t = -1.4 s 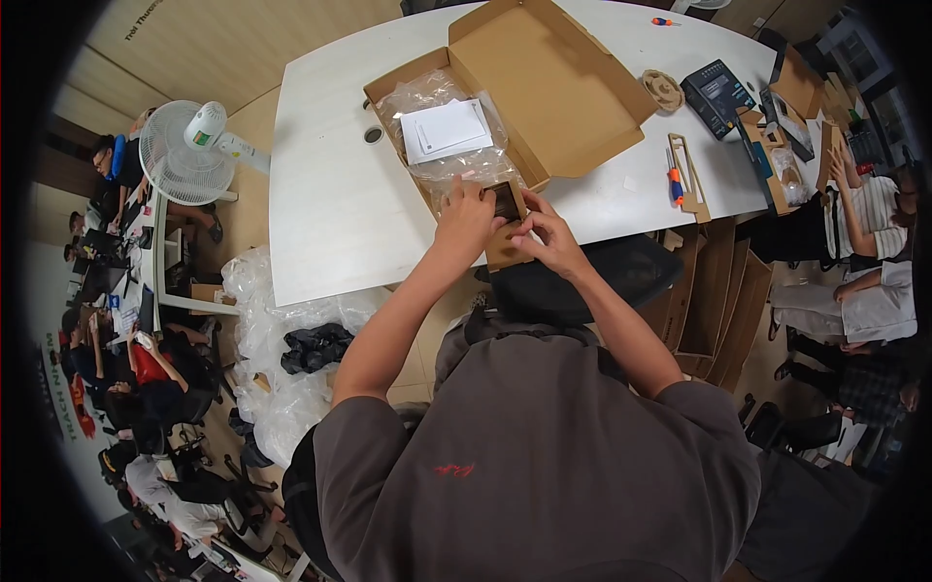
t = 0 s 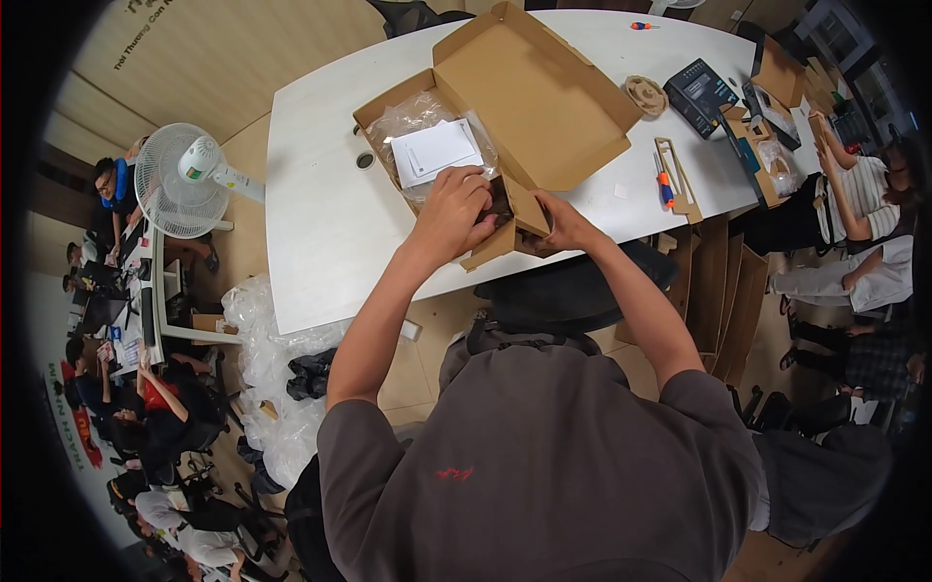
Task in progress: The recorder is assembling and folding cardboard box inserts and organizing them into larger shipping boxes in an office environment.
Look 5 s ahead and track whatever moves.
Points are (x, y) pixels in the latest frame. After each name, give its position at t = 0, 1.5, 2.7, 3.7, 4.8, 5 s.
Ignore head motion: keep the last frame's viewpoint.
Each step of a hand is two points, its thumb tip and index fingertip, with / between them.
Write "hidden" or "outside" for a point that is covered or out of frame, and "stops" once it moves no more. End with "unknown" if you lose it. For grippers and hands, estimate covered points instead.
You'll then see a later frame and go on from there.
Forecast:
folded cardboard tray insert: (515, 218) (530, 194) (543, 211) (525, 204) (579, 197) (605, 193)
long cardboard cutout frame: hidden hidden (539, 180) (528, 182) (488, 204) (482, 201)
left hand: (491, 214)/(483, 202) (462, 202)/(469, 198) (485, 222)/(485, 218) (476, 213)/(472, 199) (460, 205)/(460, 202) (429, 203)/(431, 200)
right hand: (529, 244)/(523, 201) (605, 137)/(595, 144) (616, 150)/(610, 138) (556, 225)/(560, 225) (619, 160)/(631, 158) (642, 164)/(650, 166)

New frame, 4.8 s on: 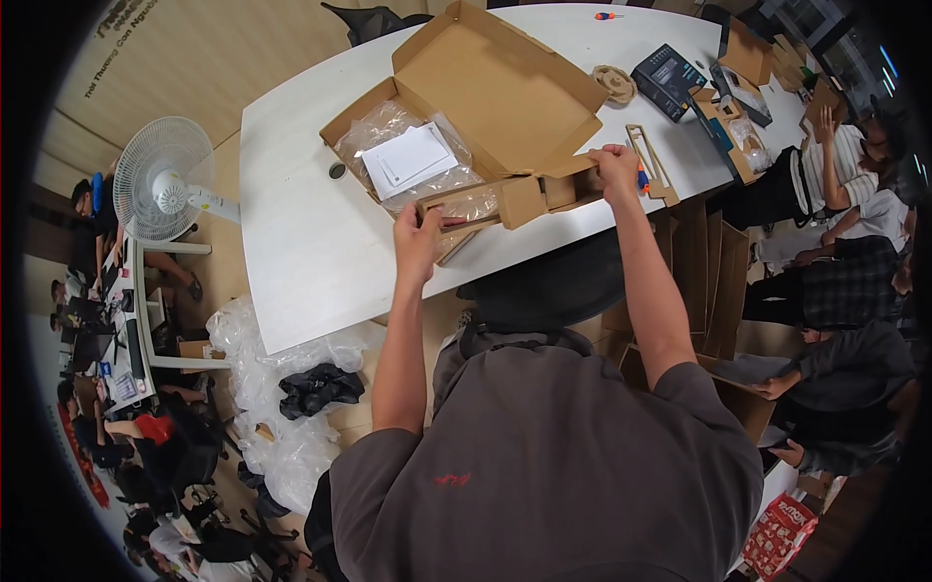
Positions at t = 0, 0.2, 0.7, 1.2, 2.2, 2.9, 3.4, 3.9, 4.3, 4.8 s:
folded cardboard tray insert: (553, 191) (579, 185) (572, 219) (562, 210) stops
long cardboard cutout frame: (463, 207) (457, 203) (449, 206) (573, 225) (718, 292) (680, 245) (664, 227) hidden hidden hidden
flat cardboard frame with diagonal strut: (650, 163) (650, 163) (650, 163) (650, 163) (650, 163) (650, 163) (650, 163) (650, 163) (640, 160) (674, 179)
left hand: (436, 210)/(436, 207) (405, 210)/(406, 208) (388, 224)/(392, 227) (505, 229)/(505, 227) (542, 230)/(535, 226) (520, 245)/(512, 240) (499, 262)/(489, 257) (508, 264)/(498, 259) (505, 274)/(494, 267) (510, 262)/(500, 255)
right hand: (591, 150)/(602, 148) (614, 153)/(622, 154) (589, 196)/(597, 187) (572, 249)/(569, 231) (709, 313)/(716, 314) (681, 273)/(682, 272) (658, 240)/(657, 242) (678, 222)/(678, 224) (629, 179)/(645, 175) (666, 204)/(673, 210)

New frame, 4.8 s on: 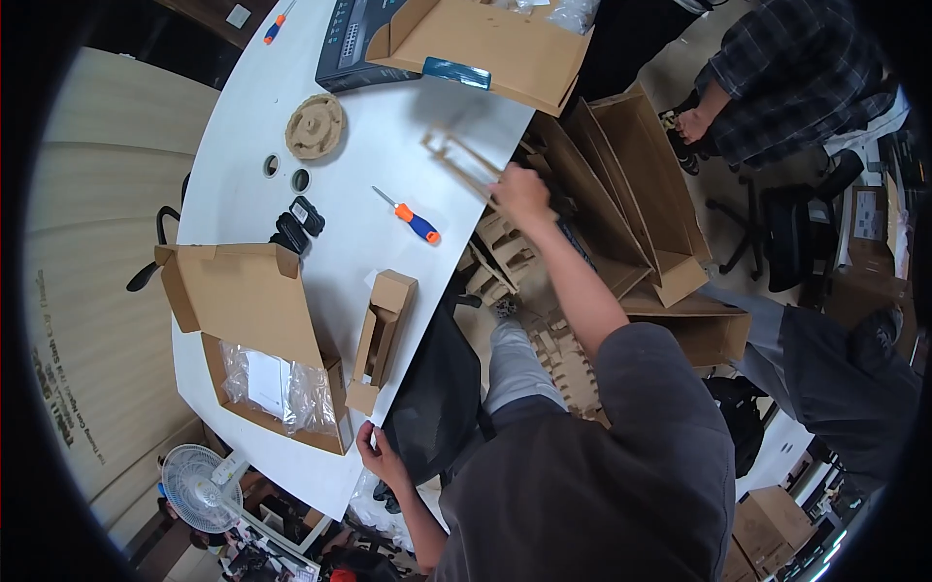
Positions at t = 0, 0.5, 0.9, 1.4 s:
flat cardboard frame with diagonal strut: (469, 166) (570, 191) hidden hidden
left hand: (376, 430)/(368, 424) (365, 410)/(357, 403) (367, 412)/(357, 406) (375, 370)/(358, 370)
right hand: (491, 189)/(508, 182) (583, 206)/(594, 201) (563, 176)/(571, 169) (402, 271)/(405, 224)

